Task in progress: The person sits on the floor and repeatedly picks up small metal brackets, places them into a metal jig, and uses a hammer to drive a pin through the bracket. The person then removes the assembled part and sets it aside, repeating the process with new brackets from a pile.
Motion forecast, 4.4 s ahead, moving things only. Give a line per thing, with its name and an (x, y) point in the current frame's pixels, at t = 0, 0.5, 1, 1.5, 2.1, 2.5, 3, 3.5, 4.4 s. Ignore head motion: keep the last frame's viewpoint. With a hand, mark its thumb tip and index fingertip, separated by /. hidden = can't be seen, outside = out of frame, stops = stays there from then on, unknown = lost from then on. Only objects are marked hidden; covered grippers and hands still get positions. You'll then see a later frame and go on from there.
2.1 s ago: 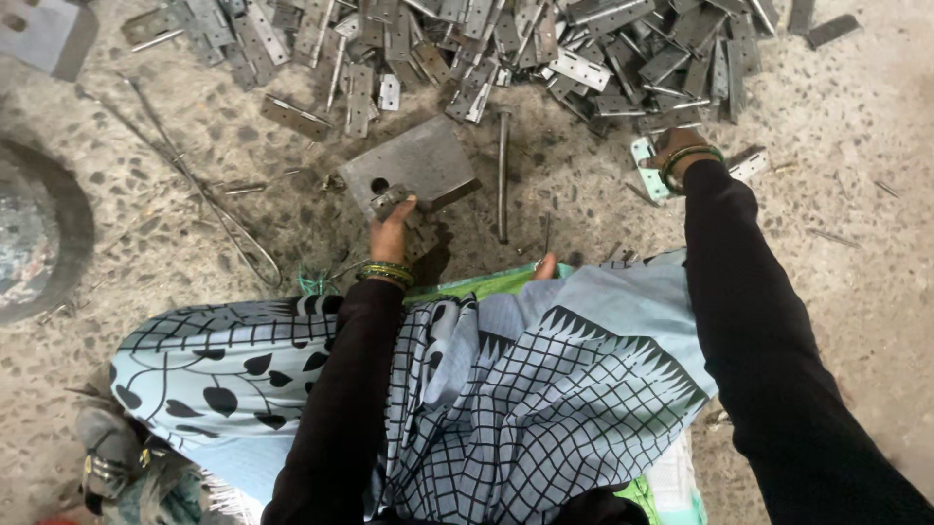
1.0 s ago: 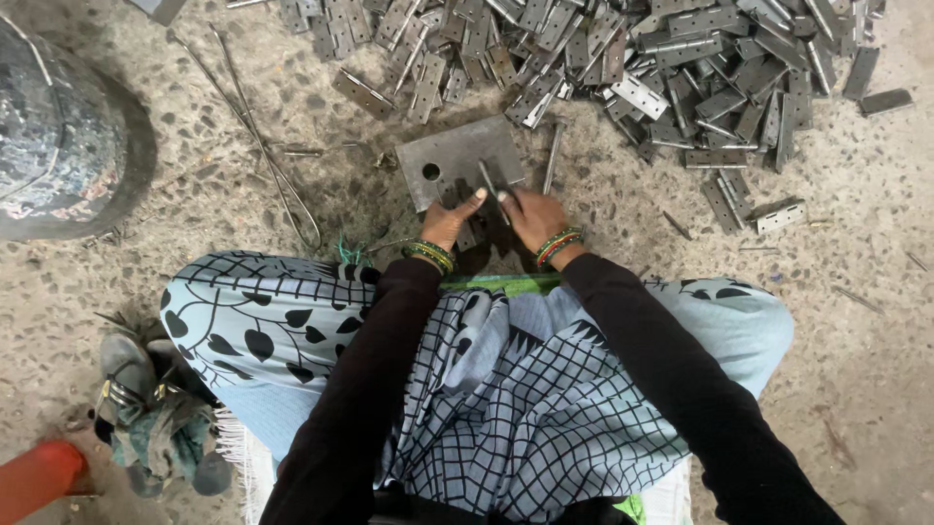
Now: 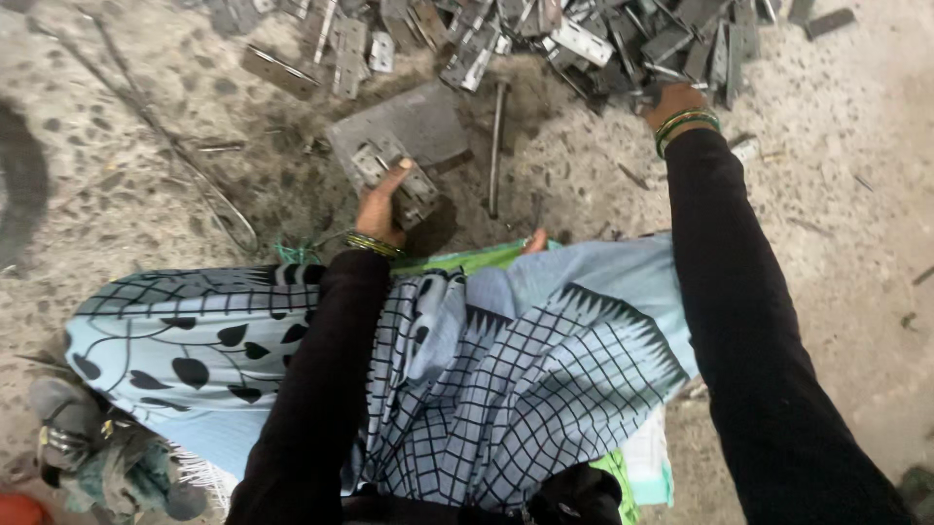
metal hinge: (668, 97) (670, 100) (578, 115) (416, 167) (411, 139) hidden hidden hidden hidden
metal hinge: hidden hidden hidden (614, 131) (614, 131) (580, 107) (541, 79) (439, 115) hidden
left hand: (402, 166)/(408, 164) (404, 165)/(404, 163) (410, 167)/(405, 163) (415, 166)/(403, 148) (390, 160)/(396, 153) (396, 167)/(392, 161) (396, 162)/(388, 153) (394, 159)/(380, 150) (402, 162)/(393, 157)
right hand: (634, 108)/(661, 89) (646, 145)/(702, 119) (584, 132)/(588, 127) (451, 173)/(446, 161) (441, 174)/(441, 158) (593, 120)/(612, 104) (568, 90)/(571, 82) (470, 131)/(474, 141) (564, 152)/(610, 132)

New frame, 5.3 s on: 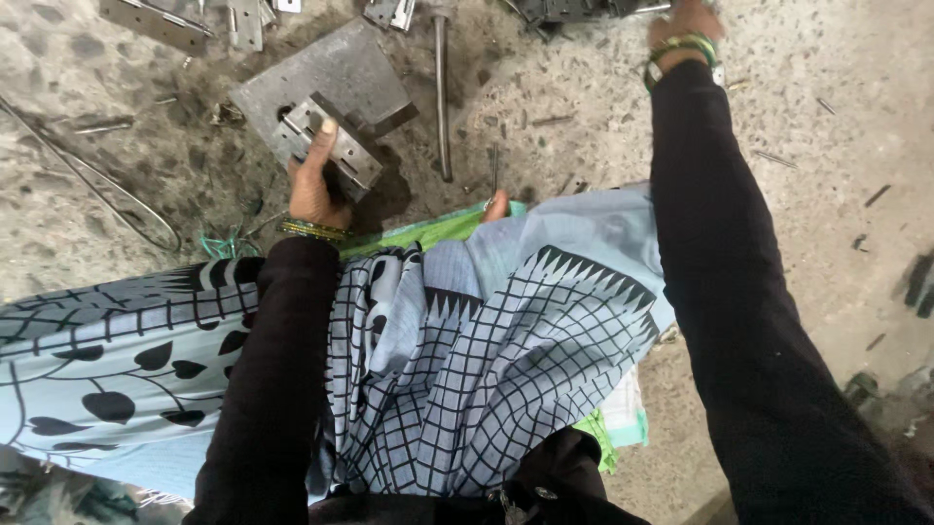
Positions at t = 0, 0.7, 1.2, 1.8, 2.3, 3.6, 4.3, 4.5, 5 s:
bunch of metal hinges: (330, 146) (317, 144) (305, 152) (321, 145) (310, 145) (316, 136) (314, 136) (312, 142) (306, 127)
shiny metal hinge: hidden hidden (370, 113) (339, 124) (350, 120) hidden hidden hidden hidden
bright silver hinge: outside outside outside outside hidden outside (355, 118) (310, 96) (275, 109)
left hand: (328, 128)/(323, 116) (318, 125)/(319, 116) (295, 122)/(289, 107) (322, 118)/(308, 130) (316, 137)/(296, 116) (314, 123)/(305, 109) (311, 117)/(303, 103) (305, 114)/(303, 103) (278, 114)/(310, 96)
right hand: (662, 8)/(677, 10) outside (386, 105)/(407, 120) (381, 127)/(377, 112) (373, 123)/(378, 115) outside (394, 82)/(411, 96) (370, 122)/(381, 107) (343, 155)/(335, 100)

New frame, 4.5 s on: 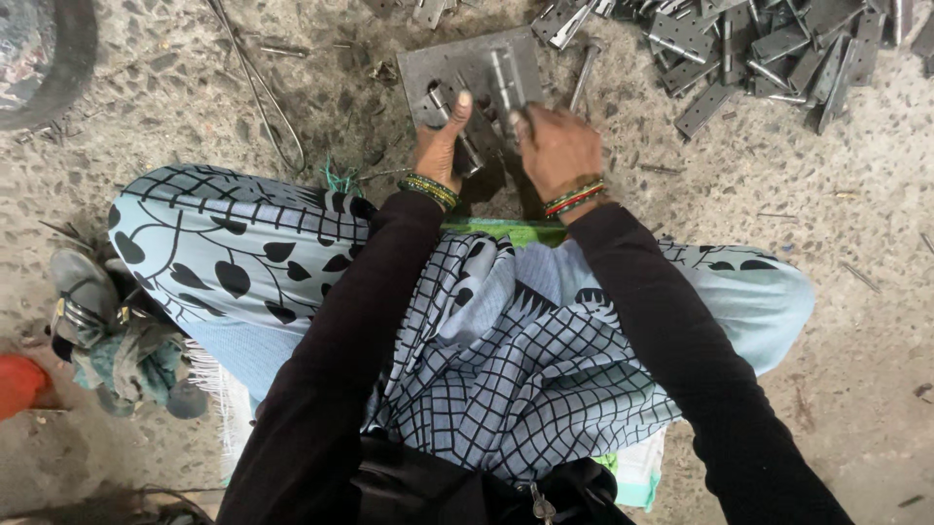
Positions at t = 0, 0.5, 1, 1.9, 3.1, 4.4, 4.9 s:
steel rod used as hammer: (581, 82) (581, 82) (581, 82) (581, 82) (656, 18) (546, 68) (574, 114)
bunch of metal hinges: (452, 128) (455, 114) (489, 60) (496, 85) (490, 75) (487, 64) (310, 23)
bright silver hinge: (505, 88) (464, 93) hidden hidden hidden hidden hidden
left hand: (463, 103)/(455, 93) (442, 95)/(465, 90) (510, 120)/(458, 30) (518, 120)/(500, 48) (518, 102)/(501, 35) (509, 97)/(479, 39) (277, 21)/outside
right hand: (512, 127)/(524, 117) (481, 147)/(492, 99) (525, 120)/(536, 67) (524, 131)/(529, 74) (629, 80)/(611, 73) (566, 117)/(562, 136) (556, 154)/(572, 149)

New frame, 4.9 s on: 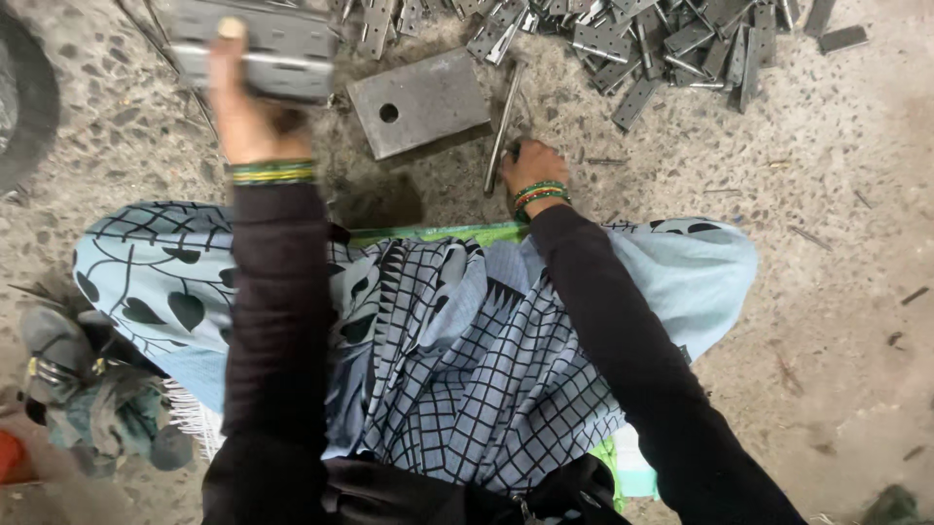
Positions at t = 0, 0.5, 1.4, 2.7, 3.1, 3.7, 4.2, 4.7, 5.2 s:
grey metal hinge: hidden hidden (596, 60) (433, 124) (442, 119) (431, 141) hidden hidden hidden
metal hinge: hidden hidden hidden hidden hidden (623, 72) (450, 104) hidden hidden
metal hinge: hidden hidden hidden hidden hidden hidden hidden (592, 66) (521, 55)
left hand: (222, 48)/(214, 29) (92, 26)/outside (437, 154)/(432, 137) (433, 135)/(421, 134) (423, 122)/(428, 122) (409, 111)/(429, 115) (409, 116)/(426, 123) (417, 124)/(424, 127) (423, 119)/(424, 122)
right hand: (507, 158)/(521, 153) (600, 101)/(617, 78) (596, 91)/(615, 55) (458, 137)/(460, 144) (465, 120)/(468, 153) (608, 97)/(643, 95) (471, 132)/(464, 101) (584, 93)/(615, 73) (527, 84)/(526, 83)

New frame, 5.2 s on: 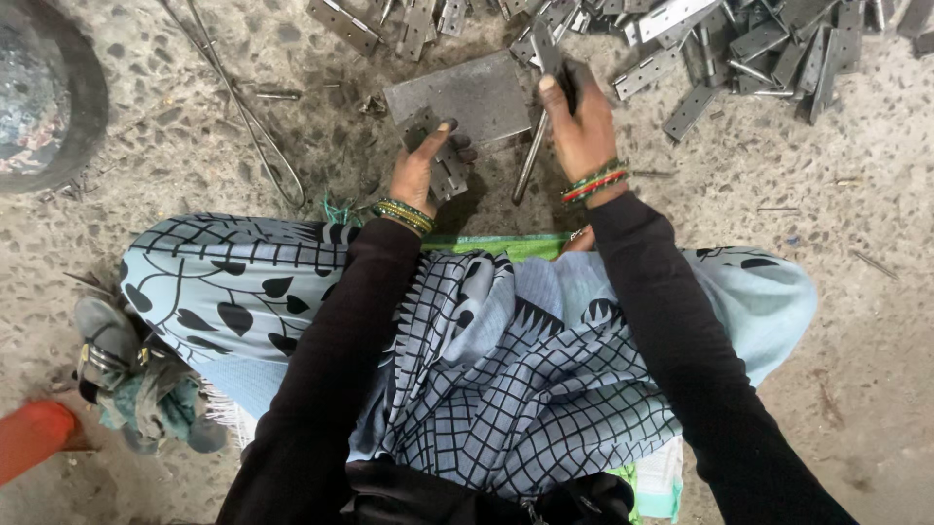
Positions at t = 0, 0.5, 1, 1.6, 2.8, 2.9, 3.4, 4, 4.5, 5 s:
metal hinge: (552, 58) (486, 104) (460, 136) hidden hidden hidden hidden hidden hidden hidden
silver metal hinge: hidden hidden hidden hidden (494, 138) (489, 132) (477, 139) (469, 134) (485, 118) hidden
left hand: (443, 127)/(447, 126) (445, 128)/(425, 141) (445, 133)/(421, 131) (446, 134)/(447, 126) (447, 139)/(443, 133) (448, 138)/(437, 133) (461, 134)/(424, 128) (467, 136)/(424, 140) (438, 119)/(439, 123) (451, 140)/(450, 132)
right hand: (556, 91)/(556, 86) (510, 123)/(514, 130) (476, 148)/(481, 140) (513, 113)/(503, 103) (521, 129)/(529, 141) (526, 132)/(535, 141) (501, 140)/(502, 153) (478, 153)/(484, 144) (496, 134)/(495, 126) (642, 131)/(658, 81)

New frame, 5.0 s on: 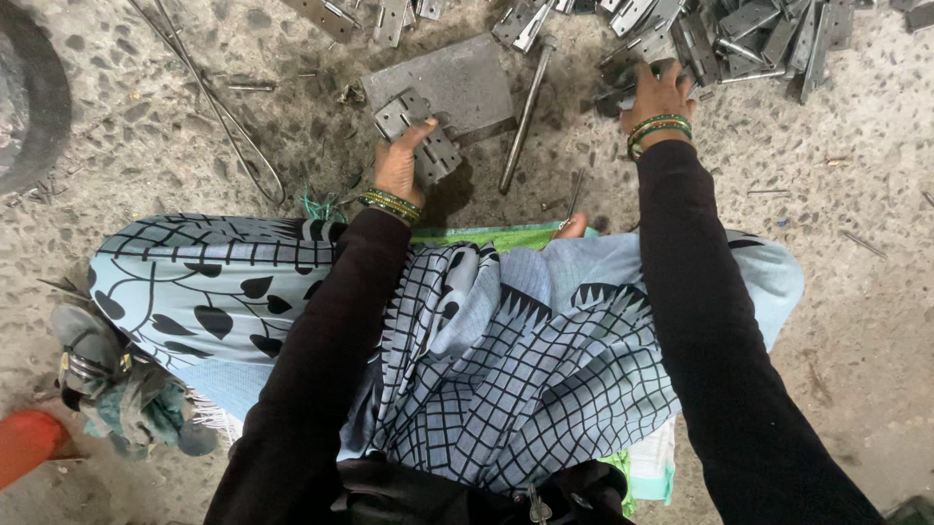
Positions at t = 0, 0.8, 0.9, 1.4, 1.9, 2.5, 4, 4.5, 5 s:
metal hinge: (619, 96) (555, 40) (508, 76) (485, 104) (461, 120) (422, 111) hidden hidden hidden
metal hinge: (627, 52) (627, 52) (627, 52) (627, 52) (627, 52) hidden (474, 102) (460, 127) (440, 131)
left hand: (430, 128)/(429, 120) (424, 123)/(415, 121) (427, 122)/(409, 121) (437, 124)/(414, 118) (438, 127)/(422, 110) (424, 128)/(424, 122) (437, 121)/(398, 133) (438, 130)/(430, 119) (409, 116)/(427, 113)
right hand: (624, 115)/(639, 63) (546, 79)/(548, 49) (513, 87)/(517, 85) (487, 113)/(502, 119) (476, 130)/(481, 132) (572, 59)/(572, 30) (484, 113)/(487, 130) (480, 122)/(484, 124) (533, 83)/(547, 68)

